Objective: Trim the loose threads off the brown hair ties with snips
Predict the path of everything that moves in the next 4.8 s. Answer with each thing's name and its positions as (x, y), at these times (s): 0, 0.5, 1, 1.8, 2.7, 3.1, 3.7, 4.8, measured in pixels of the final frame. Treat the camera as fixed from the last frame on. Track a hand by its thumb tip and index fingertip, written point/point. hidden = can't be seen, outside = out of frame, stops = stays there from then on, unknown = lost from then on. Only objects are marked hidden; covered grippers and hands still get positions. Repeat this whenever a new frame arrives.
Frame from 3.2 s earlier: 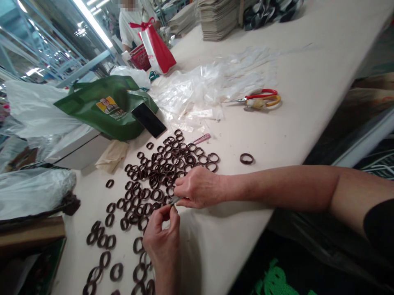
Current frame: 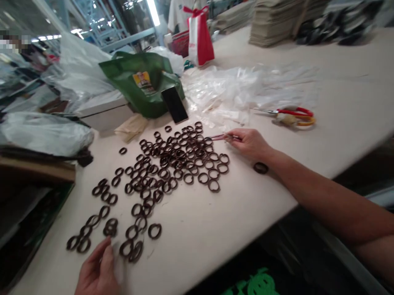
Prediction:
small metal thread snips: (233, 137) (241, 133) (240, 135) (236, 138) (235, 141) stops
pile of brown hair ties: (165, 166) (165, 166) (165, 166) (168, 162) (147, 183) (143, 184) (144, 192) (149, 187)
left hand: (109, 249)/(105, 243) (110, 257)/(112, 253) (117, 241)/(114, 232) (155, 181)/(152, 177) (139, 209)/(134, 203) (121, 193)/(117, 190) (130, 194)/(127, 187) (154, 177)/(154, 167)
right hand: (226, 140)/(222, 139) (234, 137)/(235, 134) (232, 137)/(232, 137) (233, 139)/(228, 138) (232, 142)/(226, 140) (230, 142)/(226, 141) (230, 142)/(225, 141) (227, 141)/(224, 137)

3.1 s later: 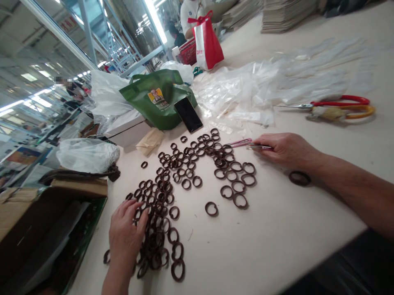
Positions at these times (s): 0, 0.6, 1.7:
left hand: (146, 210)/(142, 205) (154, 209)/(152, 201) (176, 191)/(174, 179)

